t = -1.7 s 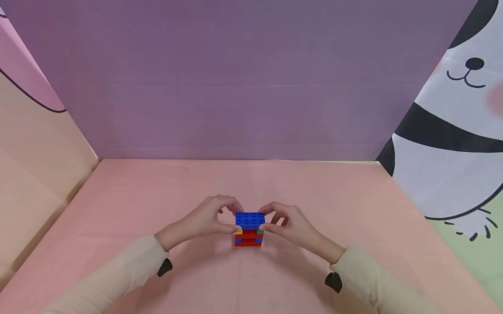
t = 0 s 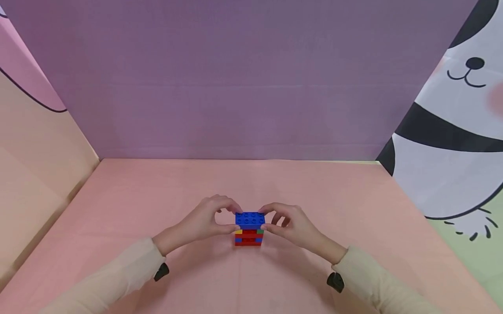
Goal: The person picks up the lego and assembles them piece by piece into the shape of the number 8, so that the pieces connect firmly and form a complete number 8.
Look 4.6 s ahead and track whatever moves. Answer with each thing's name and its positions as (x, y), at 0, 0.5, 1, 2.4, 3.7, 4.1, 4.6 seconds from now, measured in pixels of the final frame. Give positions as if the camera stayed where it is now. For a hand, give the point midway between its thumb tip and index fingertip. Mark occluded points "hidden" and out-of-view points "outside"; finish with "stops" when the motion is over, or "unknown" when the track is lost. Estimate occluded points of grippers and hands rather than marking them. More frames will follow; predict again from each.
multicolored lego figure 8: (249, 229) (249, 227) (249, 225) (248, 220) (248, 215) stops
left hand: (250, 219) (250, 217) (250, 213) (251, 212) (251, 203) stops
right hand: (269, 218) (269, 217) (269, 216) (268, 207) (267, 203) stops

